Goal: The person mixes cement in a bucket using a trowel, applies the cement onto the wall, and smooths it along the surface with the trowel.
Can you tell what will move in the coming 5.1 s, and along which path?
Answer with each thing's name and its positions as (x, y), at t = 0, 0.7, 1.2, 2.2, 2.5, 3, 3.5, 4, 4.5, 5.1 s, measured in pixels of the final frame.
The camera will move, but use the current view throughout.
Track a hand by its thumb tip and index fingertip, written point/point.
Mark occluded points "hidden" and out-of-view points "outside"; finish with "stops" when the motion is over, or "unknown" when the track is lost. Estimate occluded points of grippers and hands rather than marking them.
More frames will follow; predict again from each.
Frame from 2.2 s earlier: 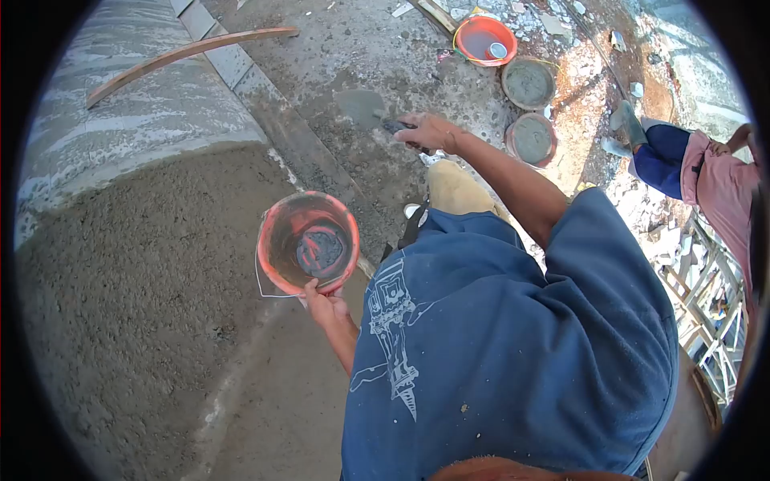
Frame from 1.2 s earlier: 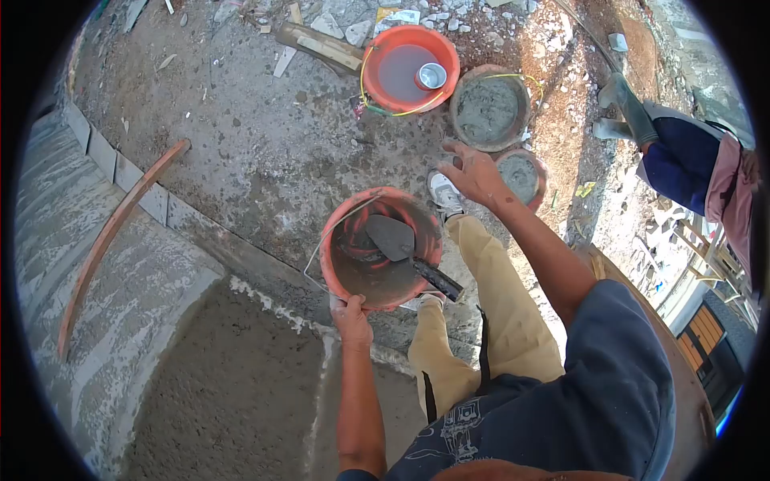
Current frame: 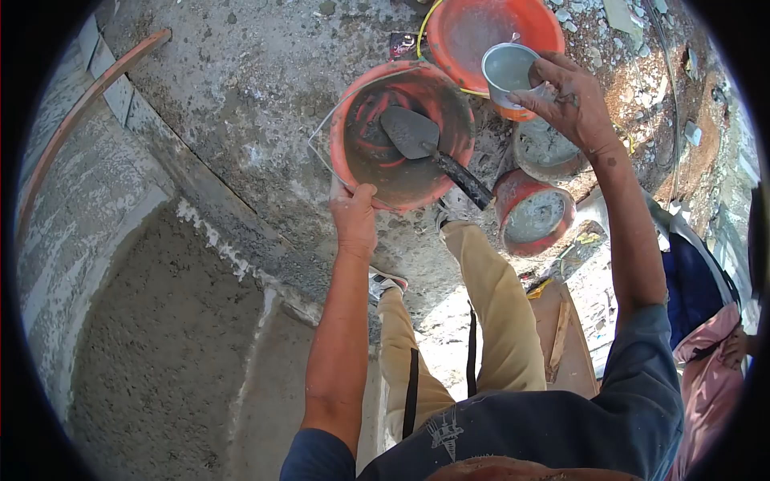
orange cement-stained bucket with wire handle: (402, 135) (349, 227) (245, 395) (322, 362) (330, 304) (347, 268) (342, 271) (334, 273) (326, 275) (337, 271)
metal trowel with black handle: (427, 147) (380, 237) (274, 359) (248, 295) (222, 233) (214, 221) (227, 238) (249, 230) (259, 263) (295, 275)
small can with orange and white label: (514, 79) (523, 166) (487, 55) (487, 55) (487, 55) hidden hidden hidden hidden hidden
left hand: (371, 184)/(362, 163) (337, 284)/(328, 272) (273, 412)/(261, 392) (337, 379)/(343, 371) (343, 313)/(348, 307) (367, 291)/(372, 282) (362, 301)/(364, 290) (355, 307)/(356, 288) (348, 307)/(351, 287) (358, 296)/(368, 287)
right hand: (514, 96)/(527, 72) (479, 267)/(493, 239) (311, 393)/(287, 363) (230, 293)/(227, 282) (222, 228)/(217, 219) (227, 213)/(217, 208) (237, 224)/(229, 226) (248, 230)/(243, 219) (261, 255)/(256, 256) (284, 262)/(283, 267)

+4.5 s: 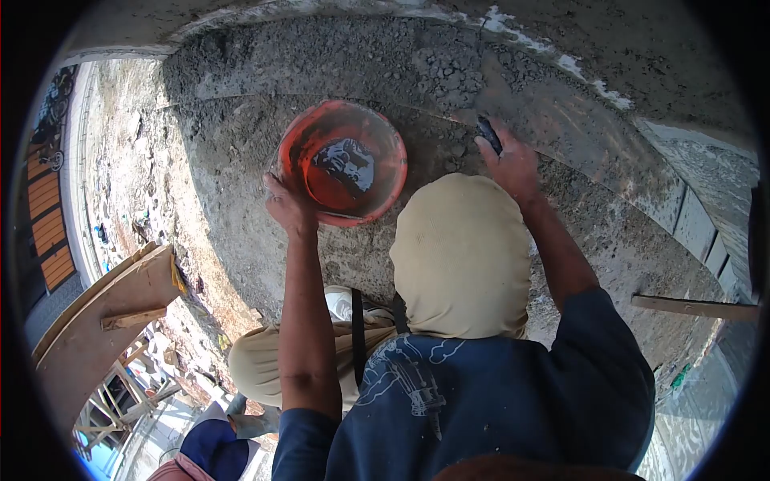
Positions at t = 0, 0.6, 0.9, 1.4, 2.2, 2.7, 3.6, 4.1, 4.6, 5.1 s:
orange cement-stained bucket with wire handle: (343, 162) (334, 174) (334, 170) (331, 169) (334, 178) (337, 176) (332, 157) (333, 163) (340, 160) (340, 171)
metal trowel with black handle: (479, 106) (389, 90) (432, 108) (425, 87) (274, 97) (381, 94) (375, 82) (301, 79) (281, 56) (328, 50)
left hand: (266, 174)/(294, 180) (275, 193)/(277, 199) (269, 187)/(287, 191) (265, 189)/(292, 190) (279, 203)/(288, 203) (296, 197)/(277, 199) (270, 175)/(288, 172) (289, 183)/(289, 182) (303, 181)/(286, 177) (298, 191)/(285, 197)
right hand: (484, 138)/(492, 118) (425, 110)/(420, 89) (462, 113)/(463, 97) (458, 85)/(461, 77) (301, 97)/(304, 83) (408, 85)/(414, 71) (402, 90)/(401, 73) (321, 80)/(330, 66) (297, 64)/(312, 52) (332, 71)/(349, 60)

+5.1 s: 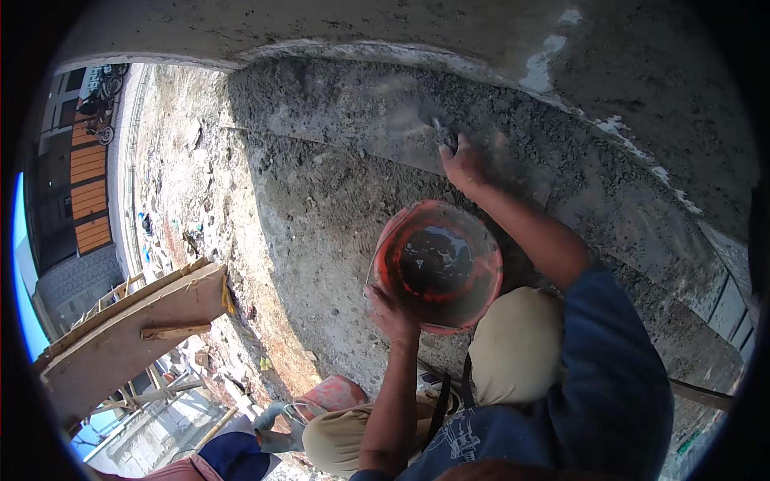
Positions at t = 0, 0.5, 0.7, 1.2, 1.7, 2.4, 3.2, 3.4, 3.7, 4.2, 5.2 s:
metal trowel with black handle: (434, 120) (496, 144) (448, 169) (519, 172) (551, 150) (527, 160) (563, 159) (522, 221) (525, 236) (564, 210) (569, 193)
left hand: (393, 283)/(376, 282) (390, 282)/(377, 279) (384, 282)/(375, 280) (388, 278)/(376, 280) (377, 274)/(394, 269) (382, 277)/(368, 274) (380, 276)/(387, 269) (387, 271)/(384, 264) (379, 281)/(369, 277) stops
right hand: (438, 149)/(454, 135) (493, 149)/(490, 157) (475, 190)/(478, 173) (540, 188)/(547, 170) (554, 171)/(566, 153) (541, 192)/(548, 180) (579, 185)/(591, 167) (557, 247)/(565, 223) (547, 259)/(554, 242) (558, 244)/(566, 236) (566, 196)/(560, 200)

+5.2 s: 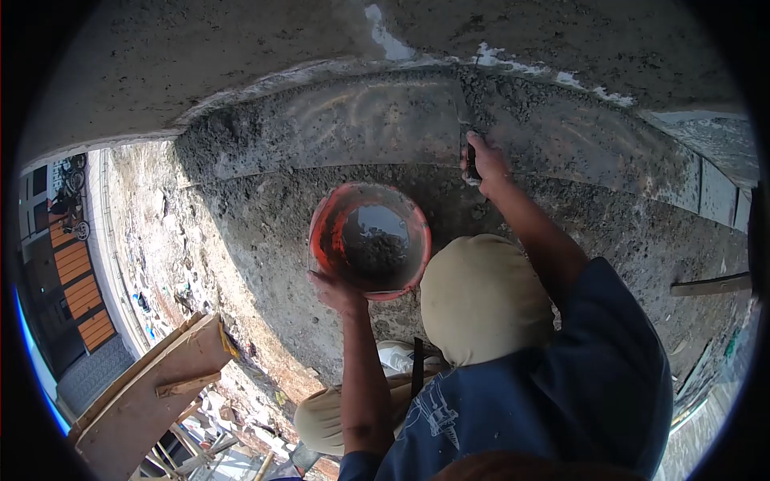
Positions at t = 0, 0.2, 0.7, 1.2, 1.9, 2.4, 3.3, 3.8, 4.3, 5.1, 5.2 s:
metal trowel with black handle: (466, 130) (411, 153) (499, 195) (486, 175) (499, 175) (496, 122) (489, 125) (494, 124) (486, 127) (509, 167) (509, 166)
right hand: (462, 134)/(461, 141) (435, 158)/(435, 165) (513, 224)/(521, 208) (487, 205)/(502, 188) (493, 176)/(490, 181) (500, 128)/(492, 132) (494, 132)/(489, 141) (499, 131)/(491, 140) (485, 134)/(479, 145) (528, 181)/(532, 168) (529, 179)/(534, 166)

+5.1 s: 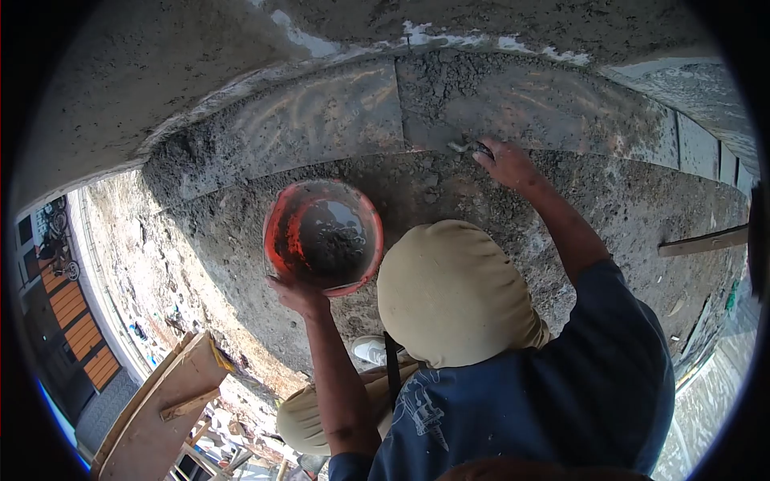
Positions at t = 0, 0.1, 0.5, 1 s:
metal trowel with black handle: (455, 144) (455, 143) (458, 115) (463, 98)
left hand: (280, 268)/(273, 271) (279, 269)/(274, 271) (277, 268)/(276, 271) (273, 264)/(287, 263)
right hand: (476, 155)/(482, 141) (478, 154)/(484, 139) (475, 125)/(483, 111) (476, 116)/(482, 99)

